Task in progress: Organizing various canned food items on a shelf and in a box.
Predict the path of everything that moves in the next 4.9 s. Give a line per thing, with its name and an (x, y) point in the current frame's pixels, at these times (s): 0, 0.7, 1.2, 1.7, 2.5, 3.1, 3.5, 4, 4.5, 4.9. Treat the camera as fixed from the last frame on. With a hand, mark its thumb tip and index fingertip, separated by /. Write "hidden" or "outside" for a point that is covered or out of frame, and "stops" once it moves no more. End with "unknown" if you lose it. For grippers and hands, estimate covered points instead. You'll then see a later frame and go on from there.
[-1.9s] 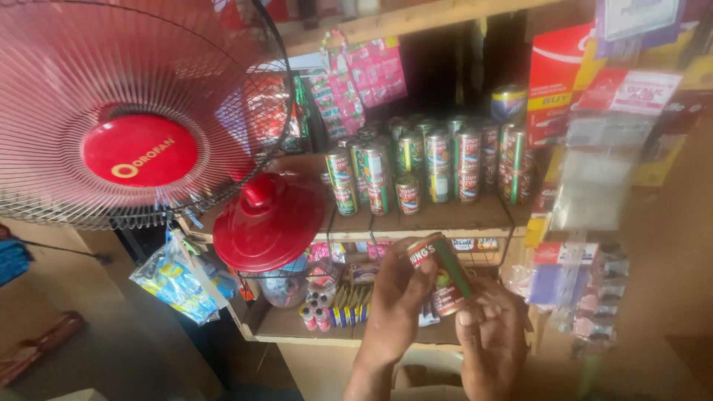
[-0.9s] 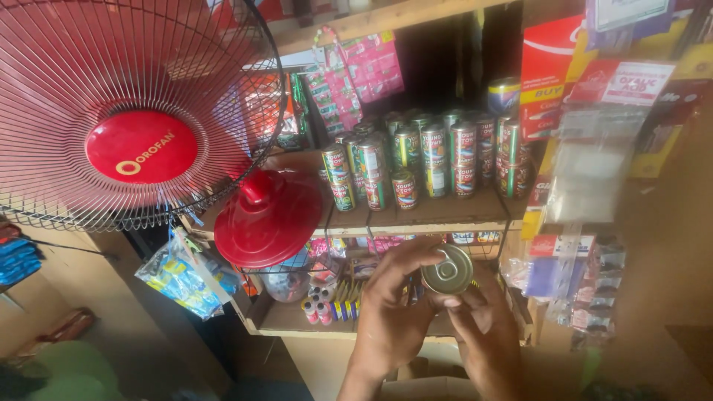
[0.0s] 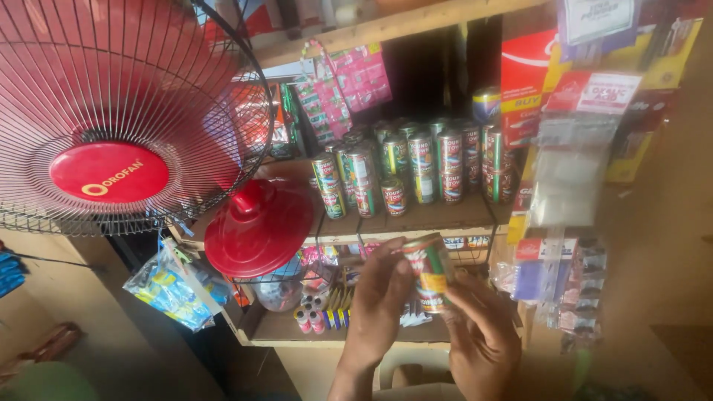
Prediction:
red Young's Town sardine can: (430, 274) (408, 282) (398, 288) (399, 263) (371, 156) (367, 166) (366, 159) (366, 165) (367, 164) (354, 158)
left hand: (405, 268)/(403, 245) (394, 270)/(409, 246) (374, 257)/(407, 239) (423, 275)/(397, 224) (390, 162)/(383, 132) (390, 168)/(394, 156) (383, 164)/(387, 146) (385, 166)/(391, 147) (384, 172)/(388, 140) (379, 215)/(378, 218)
right hand: (439, 311)/(448, 294) (432, 321)/(437, 311) (420, 324)/(437, 299) (412, 314)/(430, 276) (395, 171)/(400, 146) (389, 181)/(394, 167) (382, 195)/(404, 172) (382, 193)/(396, 180) (379, 201)/(398, 204) (396, 229)/(401, 223)

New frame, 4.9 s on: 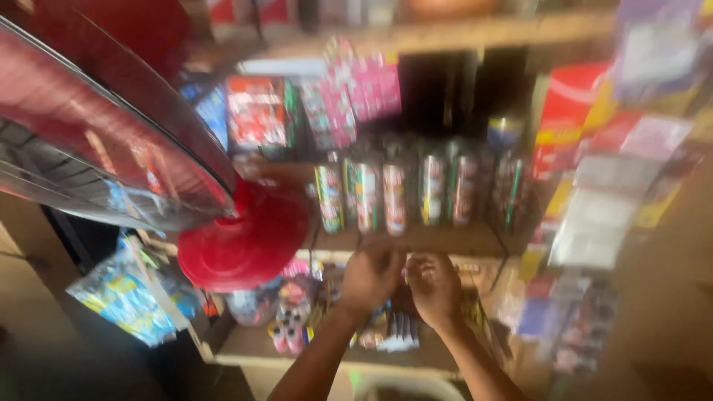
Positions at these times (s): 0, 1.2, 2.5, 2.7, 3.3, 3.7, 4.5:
green and yellow sardine can: hidden hidden outside outside (427, 290) (482, 271) (539, 317)
left hand: (401, 252)/(397, 255) outside outside outside/(393, 400) (446, 307)/(420, 258) (515, 313)/(486, 244) (552, 360)/(525, 289)
right hand: (409, 267)/(415, 262) outside outside outside/(402, 394) (437, 330)/(436, 287) (496, 301)/(479, 292) (522, 356)/(541, 275)

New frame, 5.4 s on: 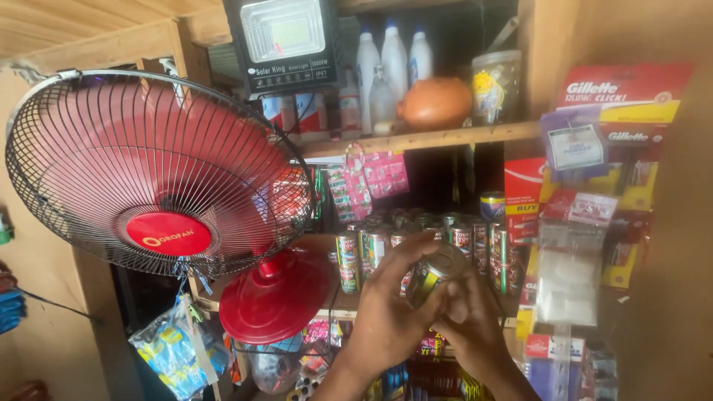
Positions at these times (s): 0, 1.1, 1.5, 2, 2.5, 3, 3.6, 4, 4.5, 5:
green and yellow sardine can: (437, 275) (407, 260) (420, 249) (418, 274) (410, 271) (410, 271) (410, 271) (410, 271) hidden hidden
left hand: (448, 292)/(433, 246) (421, 263)/(398, 224) (433, 261)/(422, 235) (429, 296)/(416, 280) (420, 308)/(411, 284) (420, 309)/(414, 286) (422, 303)/(419, 291) (411, 334)/(408, 316) outside outside
right hand: (427, 314)/(440, 265) (413, 301)/(431, 268) (426, 272)/(438, 245) (427, 294)/(438, 279) (416, 294)/(431, 296) (422, 295)/(430, 296) (423, 295)/(431, 294) (424, 316)/(426, 307) outside outside

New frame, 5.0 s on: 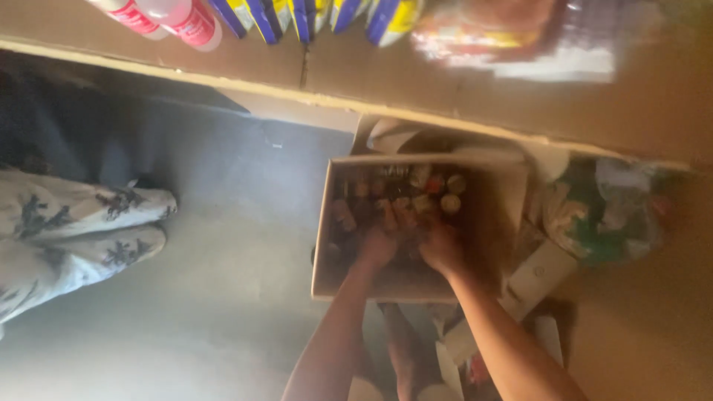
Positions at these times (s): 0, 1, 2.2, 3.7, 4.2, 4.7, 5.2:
left hand: (395, 230)/(389, 217) (393, 186)/(401, 192) unknown
right hand: (419, 230)/(420, 212) (410, 201)/(420, 176) unknown

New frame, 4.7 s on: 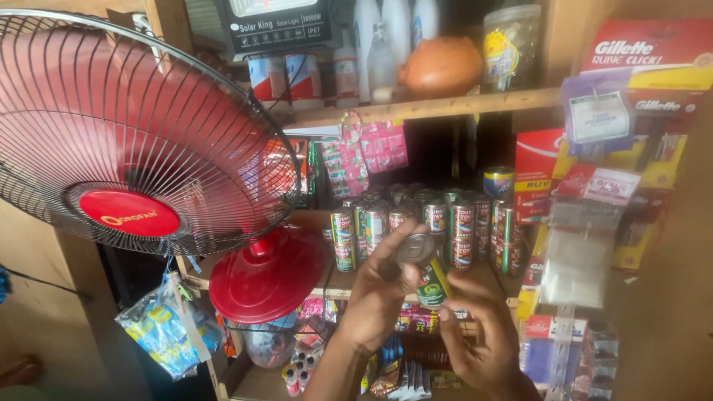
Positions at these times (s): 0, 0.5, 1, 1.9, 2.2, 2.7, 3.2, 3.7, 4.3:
green and yellow sardine can: (424, 270) (440, 223) (430, 224) (424, 231) (424, 228) (408, 225) hidden hidden hidden
left hand: (410, 264)/(414, 223) (457, 245)/(442, 194) (436, 219)/(433, 201) (426, 226)/(424, 214) (425, 225)/(423, 209) (419, 256)/(413, 241) outside outside outside
right hand: (443, 314)/(450, 296) (438, 254)/(455, 226) (428, 232)/(433, 221) (419, 249)/(434, 239) (419, 250)/(431, 242) (430, 270)/(434, 261) outside outside outside

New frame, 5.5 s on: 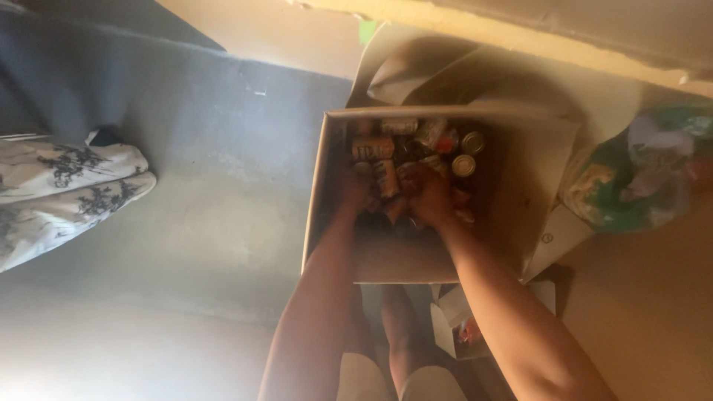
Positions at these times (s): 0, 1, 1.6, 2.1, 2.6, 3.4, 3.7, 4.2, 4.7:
left hand: (363, 171)/(355, 159) (399, 207)/(404, 189) (396, 203)/(391, 204) (401, 203)/(398, 199) (380, 163)/(371, 142) (389, 164)/(372, 146) (389, 170)/(381, 157) (396, 166)/(377, 151) (390, 156)/(386, 139)
right hand: (405, 185)/(401, 173) (385, 216)/(407, 178) (411, 214)/(409, 207) (419, 221)/(410, 206) (416, 201)/(418, 191) (395, 186)/(399, 139) (391, 199)/(391, 168) (400, 175)/(404, 136) (395, 186)/(393, 156)

